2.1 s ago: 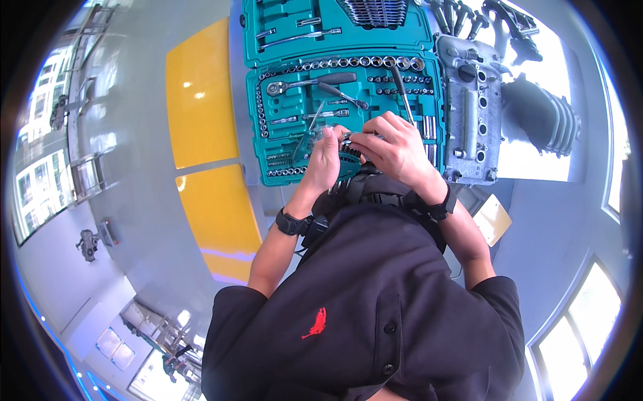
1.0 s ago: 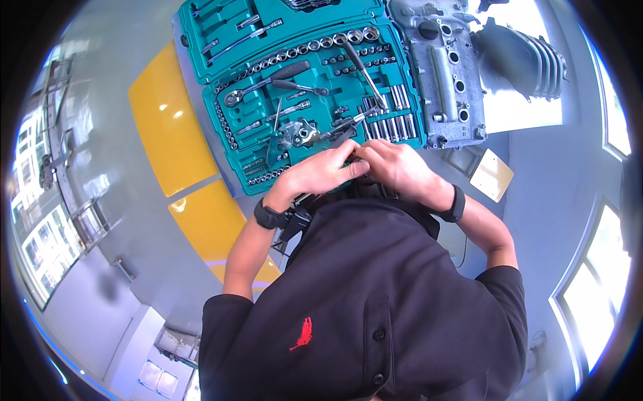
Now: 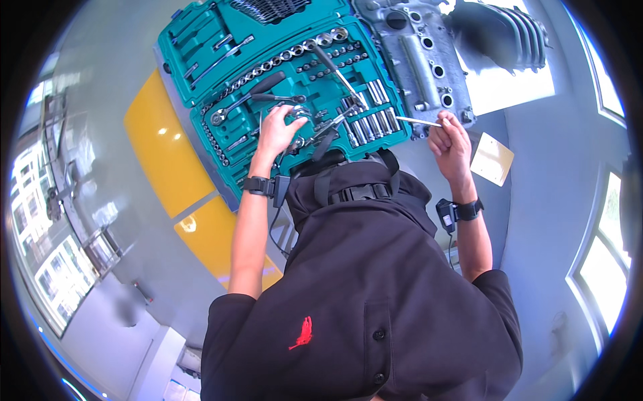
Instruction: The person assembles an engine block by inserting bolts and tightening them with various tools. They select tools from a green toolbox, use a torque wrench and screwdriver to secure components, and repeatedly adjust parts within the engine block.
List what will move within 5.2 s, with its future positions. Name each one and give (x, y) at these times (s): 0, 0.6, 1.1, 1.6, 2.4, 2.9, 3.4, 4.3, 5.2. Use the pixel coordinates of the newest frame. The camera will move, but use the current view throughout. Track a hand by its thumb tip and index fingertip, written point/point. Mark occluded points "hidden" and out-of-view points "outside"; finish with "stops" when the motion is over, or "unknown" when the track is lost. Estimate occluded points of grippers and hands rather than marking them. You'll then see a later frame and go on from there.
long silver hex key: (420, 121) (436, 145) (436, 137) (432, 118) (404, 151) (379, 159) (344, 155) (403, 120) hidden
chrome deep socket: hidden hidden (369, 87) (393, 97) (396, 152) (309, 131) (320, 138) (300, 145) (301, 142)
left hand: (306, 122)/(295, 110) (362, 114)/(353, 96) (363, 82)/(368, 80) (378, 87)/(392, 76) (403, 164)/(395, 134) (288, 124)/(304, 124) (302, 132)/(313, 130) (295, 132)/(297, 125) (300, 145)/(303, 144)
right hand: (448, 121)/(440, 116) (462, 148)/(449, 140) (466, 149)/(454, 143) (463, 140)/(459, 131) (409, 154)/(403, 150) (388, 172)/(384, 161) (352, 167)/(349, 153) (401, 122)/(396, 115) (369, 94)/(367, 88)

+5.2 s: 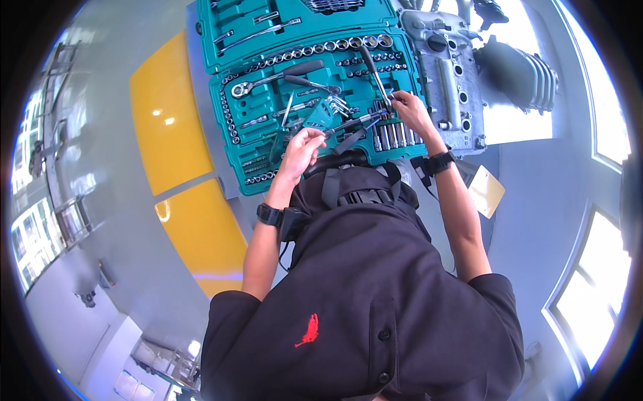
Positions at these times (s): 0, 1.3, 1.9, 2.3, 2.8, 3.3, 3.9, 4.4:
chrome deep socket: (323, 135) (321, 138) (324, 137) hidden hidden hidden (346, 119) hidden
short chrome bit socket: hidden (401, 107) (413, 112) (418, 107) (399, 105) (409, 103) (367, 119) (409, 113)
left hand: (322, 137)/(324, 138) (319, 138)/(323, 139) (323, 136)/(328, 138) (383, 118)/(374, 109) (381, 117)/(373, 109) (382, 119)/(373, 111) (347, 120)/(348, 105) (330, 123)/(323, 116)
right hand: (396, 104)/(393, 99) (401, 112)/(406, 108) (407, 120)/(406, 112) (416, 108)/(417, 104) (392, 108)/(398, 102) (405, 106)/(400, 110) (369, 122)/(368, 120) (412, 119)/(417, 120)

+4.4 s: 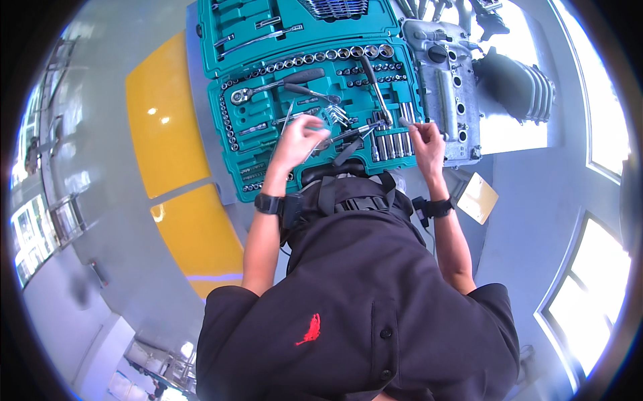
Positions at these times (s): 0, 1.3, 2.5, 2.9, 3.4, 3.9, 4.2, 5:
hex key set in green holder: (328, 120) (328, 120) (313, 125) (286, 143) (261, 195) (297, 261) (327, 260) (339, 241)
short chrome bit socket: (406, 123) (396, 124) (402, 118) (365, 118) (300, 125) (281, 190) (291, 200) hidden
left hand: (327, 133)/(321, 125) (293, 131)/(288, 128) (321, 138)/(306, 121) (296, 149)/(279, 136) (289, 187)/(262, 182) (312, 239)/(290, 243) (336, 241)/(313, 238) (340, 227)/(324, 222)
right hand: (408, 129)/(413, 130) (399, 129)/(399, 123) (400, 121)/(402, 121) (373, 124)/(368, 121) (291, 145)/(299, 135) (284, 201)/(285, 194) (297, 210)/(296, 205) (296, 184)/(309, 187)

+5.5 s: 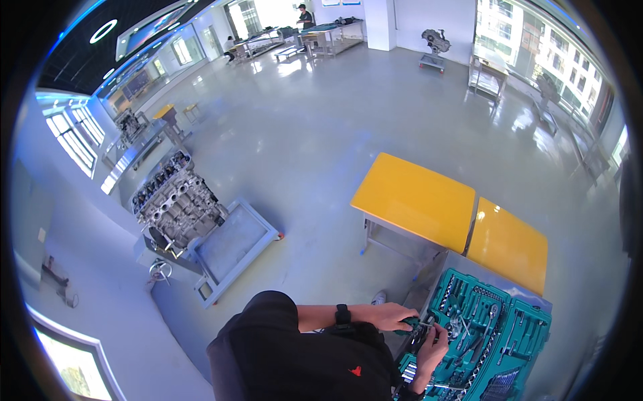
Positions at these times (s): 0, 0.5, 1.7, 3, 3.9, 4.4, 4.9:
hex key set in green holder: (410, 325) (423, 331) (446, 348) (426, 379) (426, 388) stops
left hand: (411, 331)/(417, 321) (417, 337)/(425, 327) (453, 344)/(443, 344) (416, 378)/(426, 378) (418, 384)/(428, 382) (417, 383)/(427, 383) (426, 383)/(434, 379)
right hand: (436, 331)/(437, 326) (430, 340)/(439, 330) (444, 360)/(454, 362) (423, 389)/(424, 391) outside (414, 400)/outside outside

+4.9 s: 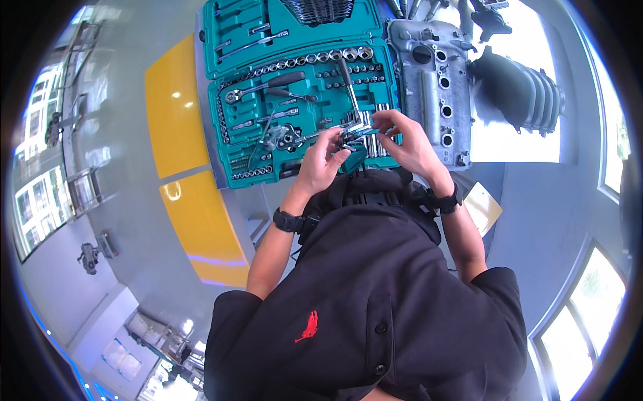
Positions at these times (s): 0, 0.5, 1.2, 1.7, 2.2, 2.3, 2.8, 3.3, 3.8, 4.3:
hex key set in green holder: (351, 145) (345, 147) (353, 140) (338, 144) (330, 149) (331, 151) hidden hidden hidden hidden
long silver hex key: hidden hidden hidden hidden (327, 107) (324, 108) (384, 153) (372, 155) (372, 160) (330, 151)
short chrome bit socket: hidden hidden (376, 117) (375, 101) (372, 116) (379, 110) (403, 143) (403, 146) (404, 152) (383, 127)
left hand: (348, 151)/(340, 134) (331, 142)/(335, 129) (339, 127)/(350, 115) (331, 122)/(341, 125) (323, 124)/(337, 122) (328, 129)/(338, 129) (375, 160)/(369, 161) (365, 162)/(357, 162) (366, 166)/(360, 171) (329, 159)/(328, 172)
right hand: (381, 138)/(377, 121) (361, 141)/(363, 138) (381, 119)/(378, 114) (380, 106)/(372, 108) (372, 121)/(374, 110) (380, 116)/(379, 107) (422, 132)/(401, 126) (415, 148)/(403, 137) (412, 151)/(406, 144) (382, 126)/(384, 124)

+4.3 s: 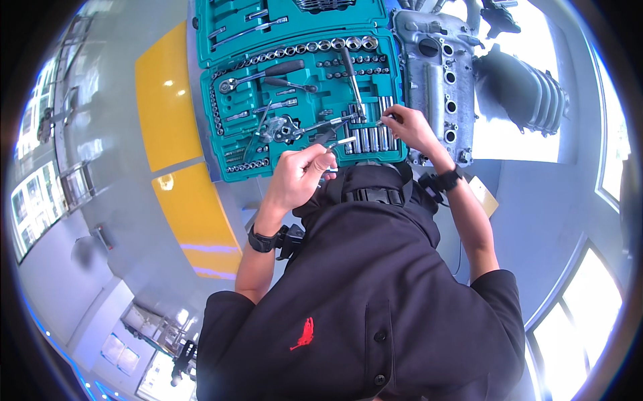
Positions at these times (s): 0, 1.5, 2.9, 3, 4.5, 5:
long silver hex key: (335, 145) (461, 263) (348, 378) (349, 378) (371, 384) (371, 384)
left hand: (334, 154)/(331, 167) (302, 116)/(282, 122) (409, 352)/(408, 352) (409, 361)/(407, 362) (398, 381)/(397, 380) unknown
right hand: (386, 119)/(388, 117) (466, 299)/(463, 291) (338, 383)/(340, 378) (338, 385)/(341, 379) (371, 385)/(368, 384) (371, 384)/(368, 384)

